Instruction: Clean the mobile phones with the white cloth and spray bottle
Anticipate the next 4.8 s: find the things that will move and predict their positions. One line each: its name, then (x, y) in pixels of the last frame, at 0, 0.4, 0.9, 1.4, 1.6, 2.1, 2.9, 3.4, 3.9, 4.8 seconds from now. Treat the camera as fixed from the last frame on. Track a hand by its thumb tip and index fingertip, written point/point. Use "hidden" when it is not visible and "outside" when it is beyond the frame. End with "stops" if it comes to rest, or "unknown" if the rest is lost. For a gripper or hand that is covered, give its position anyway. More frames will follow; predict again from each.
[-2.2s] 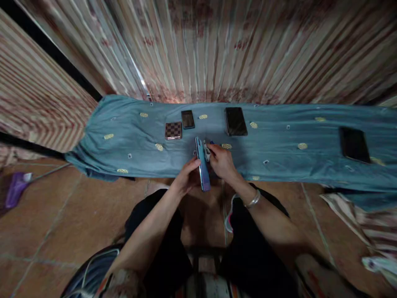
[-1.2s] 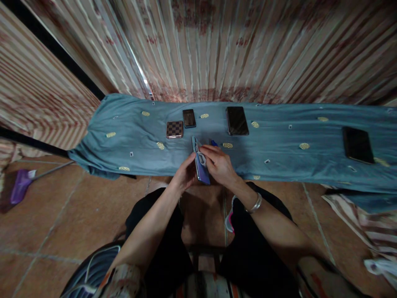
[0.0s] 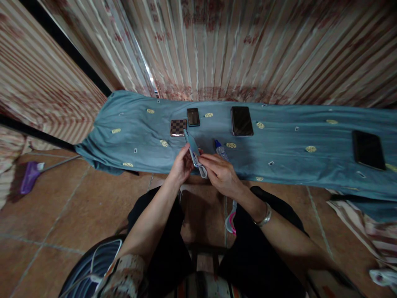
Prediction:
blue and purple smartphone: (193, 149) (191, 147) (192, 148) (200, 153) (203, 154) (206, 159) (207, 160) (204, 158) (203, 156) (186, 146)
small white cloth: (202, 169) (203, 170) (204, 169) (205, 165) (206, 163) (212, 156) (214, 151) (210, 155) (208, 159) (201, 169)
left hand: (190, 142)/(196, 148) (189, 141)/(195, 148) (188, 140)/(195, 143) (196, 146)/(199, 150) (199, 148)/(201, 152) (204, 152)/(207, 156) (204, 153)/(209, 155) (202, 150)/(206, 153) (199, 149)/(203, 153) (180, 141)/(189, 141)
right hand: (205, 165)/(192, 160) (206, 165)/(193, 160) (207, 165)/(195, 162) (208, 162)/(197, 159) (209, 159)/(200, 156) (214, 152)/(206, 148) (216, 148)/(209, 143) (213, 152)/(205, 150) (211, 156)/(203, 155) (202, 165)/(195, 163)

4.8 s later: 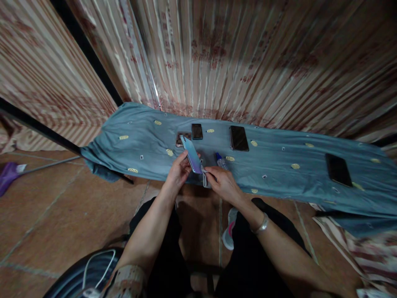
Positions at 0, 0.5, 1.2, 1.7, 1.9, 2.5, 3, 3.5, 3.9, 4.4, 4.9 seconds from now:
blue and purple smartphone: (192, 156) (187, 153) (184, 153) (191, 159) (193, 161) (200, 168) (204, 171) (201, 169) (201, 168) (200, 165) (197, 164)
small white cloth: (205, 177) (197, 177) (187, 175) (191, 170) (193, 168) (197, 156) (205, 153) (208, 159) (207, 159) (204, 159) (203, 160)
left hand: (188, 150)/(195, 152) (183, 148)/(190, 149) (179, 150)/(185, 153) (190, 156)/(189, 160) (192, 157)/(193, 161) (200, 161)/(200, 161) (205, 166)/(202, 162) (200, 162)/(204, 163) (200, 162)/(204, 163) (197, 160)/(201, 162) (194, 158)/(198, 161)
right hand: (206, 173)/(199, 172) (197, 172)/(191, 170) (187, 170)/(180, 167) (193, 165)/(185, 161) (196, 163)/(187, 158) (202, 157)/(193, 150) (209, 153)/(202, 145) (210, 155)/(202, 150) (209, 156)/(201, 154) (202, 156)/(198, 158) (201, 158)/(198, 160)

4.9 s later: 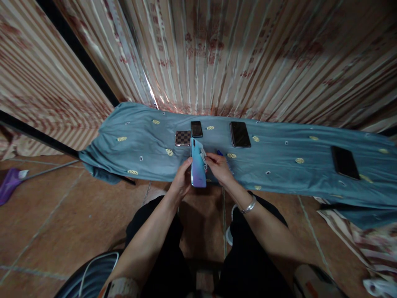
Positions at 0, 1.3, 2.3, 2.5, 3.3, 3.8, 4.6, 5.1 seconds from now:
blue and purple smartphone: (198, 163) (201, 165) (196, 162) (196, 162) (202, 165) (206, 169) (209, 173) (209, 173)
small white cloth: (204, 159) (212, 169) (211, 178) (211, 178) (210, 171) (205, 166) (208, 161) (205, 159)
left hand: (195, 157)/(199, 160) (196, 162)/(199, 158) (199, 163)/(190, 152) (200, 163)/(188, 150) (201, 163)/(200, 159) (201, 163)/(204, 166) (206, 165)/(209, 167) (207, 165)/(210, 168)
right hand: (201, 157)/(199, 159) (207, 167)/(204, 170) (212, 171)/(212, 179) (212, 171)/(211, 179) (213, 173)/(205, 165) (211, 168)/(200, 161) (211, 163)/(202, 155) (211, 167)/(200, 156)

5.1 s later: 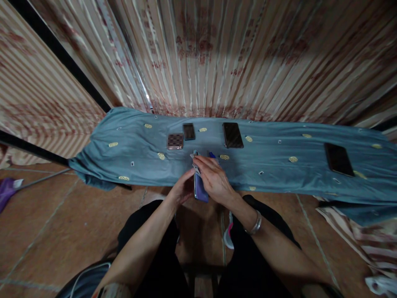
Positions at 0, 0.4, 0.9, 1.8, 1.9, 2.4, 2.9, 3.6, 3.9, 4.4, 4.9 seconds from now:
blue and purple smartphone: (200, 176) (204, 178) (196, 170) (186, 164) (185, 163) (184, 161) (195, 167) (206, 177) (205, 177) (201, 171) (201, 171)
small white cloth: (195, 163) (199, 160) (193, 166) (192, 175) (193, 176) (198, 178) (199, 167) (205, 157) (206, 156) (205, 157) (203, 159)
left hand: (198, 168)/(201, 171) (201, 172)/(204, 177) (195, 166)/(197, 168) (183, 158)/(186, 162) (180, 157)/(186, 161) (177, 154)/(187, 154) (188, 160)/(196, 159) (201, 170)/(208, 170) (200, 169)/(208, 170) (194, 163)/(202, 165) (195, 163)/(200, 164)
right hand: (201, 170)/(190, 159) (204, 166)/(194, 151) (198, 171)/(186, 159) (195, 178)/(185, 168) (195, 178)/(185, 169) (198, 178)/(190, 169) (202, 171)/(194, 162) (207, 162)/(200, 151) (207, 160)/(202, 152) (204, 161)/(200, 155) (202, 162)/(199, 158)

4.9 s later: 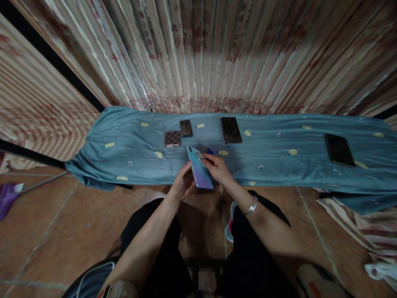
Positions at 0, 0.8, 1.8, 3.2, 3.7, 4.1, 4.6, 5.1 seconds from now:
blue and purple smartphone: (199, 168) (201, 169) (189, 160) (191, 155) (190, 152) (191, 154) (194, 157) (200, 163)
small white cloth: (201, 156) (201, 159) (198, 177) (204, 168) (203, 166) (202, 165) (193, 164) (197, 156)
left hand: (193, 161)/(198, 161) (197, 163)/(199, 158) (187, 155)/(178, 147) (179, 147)/(179, 146) (181, 151)/(189, 149) (183, 151)/(187, 149) (184, 152)/(192, 155) (192, 156)/(197, 155)
right hand: (200, 159)/(197, 155) (198, 161)/(194, 159) (196, 170)/(191, 172) (201, 169)/(201, 172) (201, 167)/(199, 169) (200, 167)/(197, 166) (200, 171)/(190, 160) (198, 167)/(193, 154)

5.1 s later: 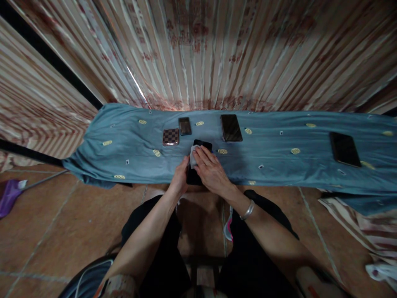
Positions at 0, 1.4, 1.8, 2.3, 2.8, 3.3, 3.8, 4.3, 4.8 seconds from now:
blue and purple smartphone: (198, 162) hidden (196, 164) (196, 165) (192, 158) (186, 154) (182, 152) (185, 155) (195, 157)
small white cloth: (195, 155) (203, 149) (200, 149) (194, 154) (186, 162) (182, 167) (184, 167) (191, 164) (202, 156)
right hand: (196, 166)/(191, 152) (202, 158)/(203, 145) (198, 160)/(198, 144) (193, 166)/(190, 150) (187, 180)/(181, 162) (183, 188)/(177, 170) (186, 186)/(180, 169) (192, 179)/(188, 159) (200, 169)/(203, 146)

